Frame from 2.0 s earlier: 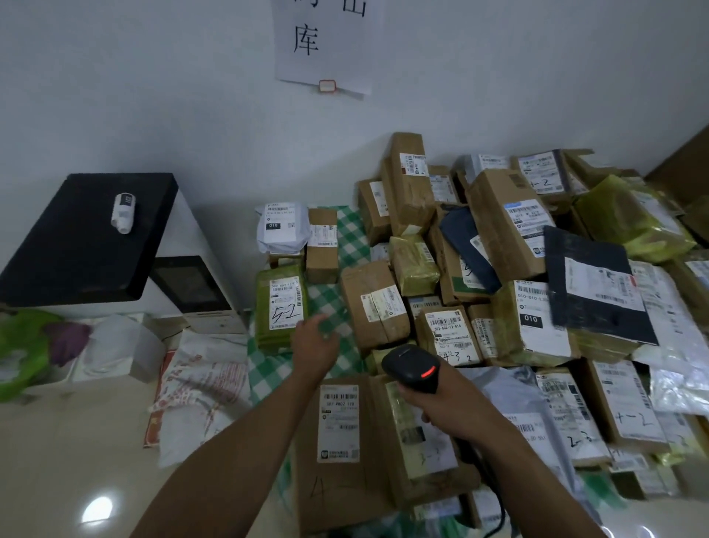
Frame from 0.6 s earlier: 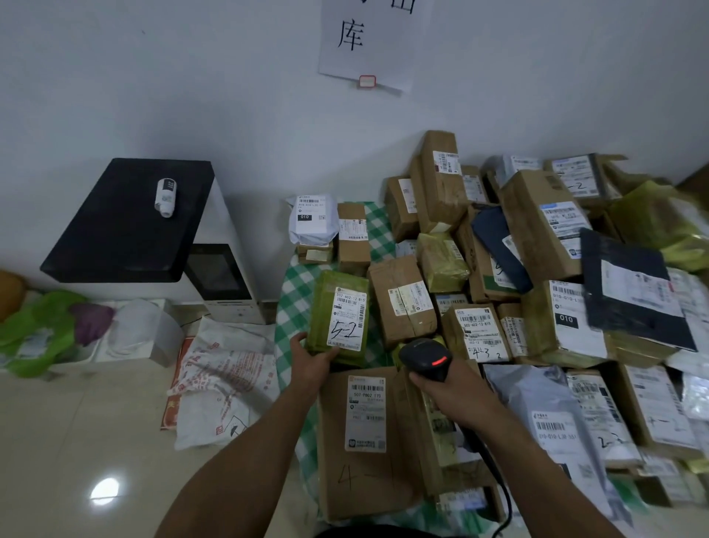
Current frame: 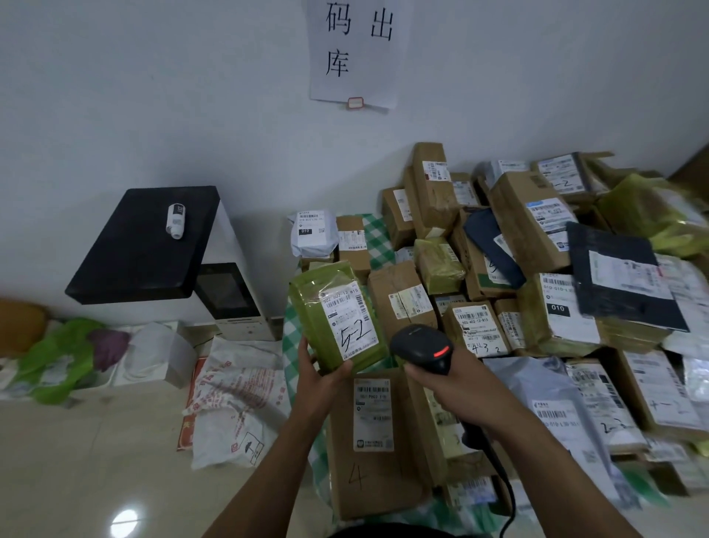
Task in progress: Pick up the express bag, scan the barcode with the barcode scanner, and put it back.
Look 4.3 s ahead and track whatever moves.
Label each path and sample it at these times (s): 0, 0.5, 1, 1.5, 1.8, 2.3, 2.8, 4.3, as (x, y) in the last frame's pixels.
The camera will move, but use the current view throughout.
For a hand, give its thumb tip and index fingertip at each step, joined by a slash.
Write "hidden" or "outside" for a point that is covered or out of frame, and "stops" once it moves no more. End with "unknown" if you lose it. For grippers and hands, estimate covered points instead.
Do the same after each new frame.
black barcode scanner: (424, 352) (415, 350) (408, 358) (414, 354) (419, 355) (417, 373) (337, 332) (342, 225)
green-taped box marked 5-2: (338, 317) (342, 296) (338, 316) (341, 322) (363, 391) (377, 428) (379, 423) (379, 423)
small white express bag: (314, 233) (314, 233) (314, 233) (314, 233) (314, 233) (314, 233) (314, 233) (300, 221)
left hand: (353, 364)/(311, 332) (322, 327)/(307, 287) (315, 331)/(305, 292) (322, 350)/(307, 316) (352, 436)/(330, 394) (378, 478)/(356, 435) (300, 386)/(295, 381) (288, 240)/(288, 246)
right hand: (409, 367)/(410, 339) (401, 370)/(407, 331) (393, 380)/(399, 335) (400, 375)/(404, 339) (401, 372)/(406, 339) (394, 385)/(395, 378) (310, 340)/(310, 340) (323, 221)/(330, 223)

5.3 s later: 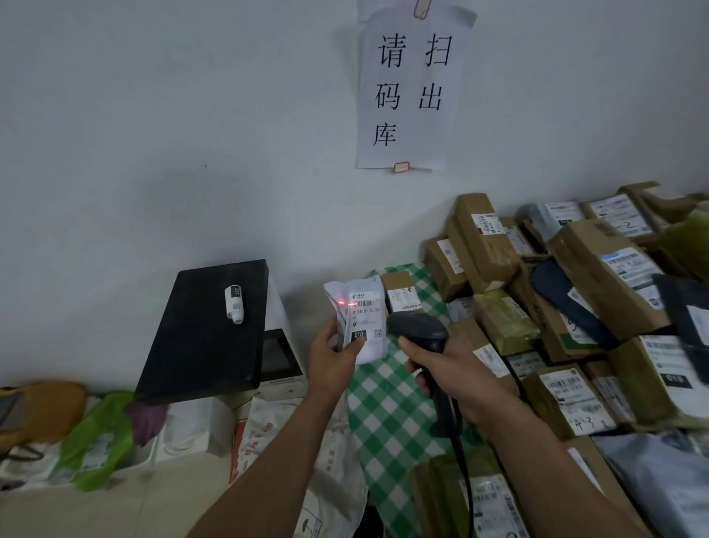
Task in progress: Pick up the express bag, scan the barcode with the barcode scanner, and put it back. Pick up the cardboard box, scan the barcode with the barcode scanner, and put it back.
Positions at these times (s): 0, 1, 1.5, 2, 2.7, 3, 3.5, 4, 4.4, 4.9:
black barcode scanner: (422, 335) (445, 343) (444, 345) (443, 327) (453, 331) (459, 331) (461, 332) (458, 321) (445, 312) (443, 314)
small white express bag: (361, 317) (405, 388) (428, 416) stops
narrow brown cardboard box: (402, 295) (402, 295) (402, 295) (402, 295) (408, 302) (427, 293) (429, 295) (421, 281) (405, 275) (399, 281)
left hand: (363, 339)/(348, 313) (403, 401)/(401, 392) (411, 410)/(407, 418) (414, 320)/(404, 326) (426, 341)/(401, 316) (428, 305)/(411, 307) (440, 326)/(415, 302) (428, 315)/(406, 282) (413, 316)/(389, 276) (408, 323)/(382, 280)
right hand: (398, 339)/(400, 345) (424, 344)/(425, 349) (424, 345)/(424, 352) (427, 328)/(427, 337) (436, 331)/(434, 343) (442, 332)/(440, 348) (444, 333)/(444, 346) (442, 322)/(441, 333) (428, 315)/(430, 321) (424, 317)/(427, 331)

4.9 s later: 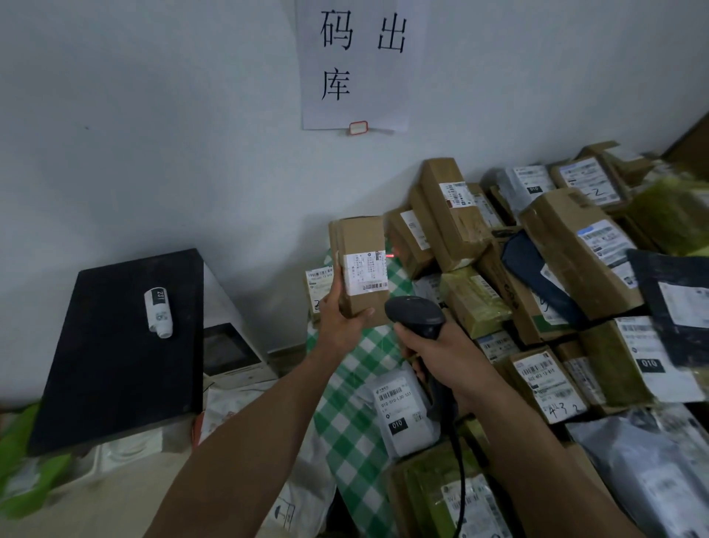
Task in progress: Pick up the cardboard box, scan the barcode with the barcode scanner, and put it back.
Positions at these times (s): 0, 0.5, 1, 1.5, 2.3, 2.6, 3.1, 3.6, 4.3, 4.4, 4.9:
black barcode scanner: (419, 318) (435, 309) (420, 307) (380, 293) (376, 293) (379, 297) (391, 301) (411, 300) (421, 336) (441, 362) outside
narrow brown cardboard box: (362, 270) (388, 275) (399, 278) stops
small cardboard box marked 2-3: (320, 291) (320, 291) (320, 291) (325, 291) (336, 295) (340, 298) (348, 305) (370, 306) stops
left hand: (375, 316)/(342, 268) (400, 303)/(376, 278) (401, 304)/(401, 295) (336, 303)/(306, 291) (346, 319)/(311, 280) (351, 321)/(314, 282) (360, 325)/(335, 295) (369, 315)/(355, 303) (384, 331)/(386, 327) (387, 348)/(400, 350) outside
right hand: (397, 324)/(401, 340) (415, 311)/(415, 307) (401, 311)/(403, 319) (362, 298)/(365, 303) (357, 301)/(360, 308) (359, 303)/(362, 313) (369, 307)/(369, 312) (393, 306)/(392, 313) (395, 344)/(394, 349) (410, 373)/(411, 368) outside

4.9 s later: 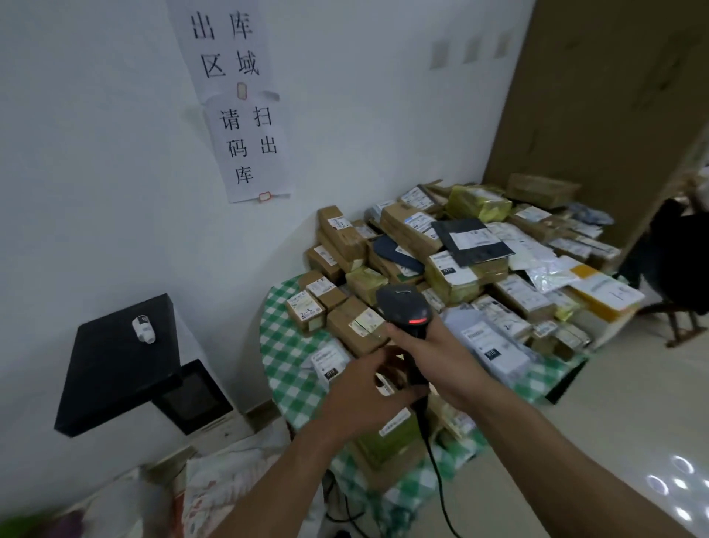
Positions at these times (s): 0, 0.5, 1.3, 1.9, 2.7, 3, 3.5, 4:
black barcode scanner: (407, 313) (479, 265) (547, 192) (636, 211) (650, 239) (662, 246) (656, 244) (661, 247)
black phone: hidden hidden hidden hidden (652, 266) (639, 278) (636, 279) (642, 283)
left hand: (428, 383)/(420, 355) (519, 303)/(510, 289) (578, 205)/(572, 207) (665, 229)/(648, 228) (657, 266)/(643, 269) (656, 283)/(638, 282) (645, 288)/(615, 272) (652, 288)/(650, 294)
right hand: (385, 316)/(394, 294) (526, 285)/(519, 287) (603, 241)/(613, 253) (667, 236)/(649, 227) (690, 248)/(679, 251) (701, 255)/(688, 256) (695, 257)/(685, 258) (694, 263)/(691, 265)

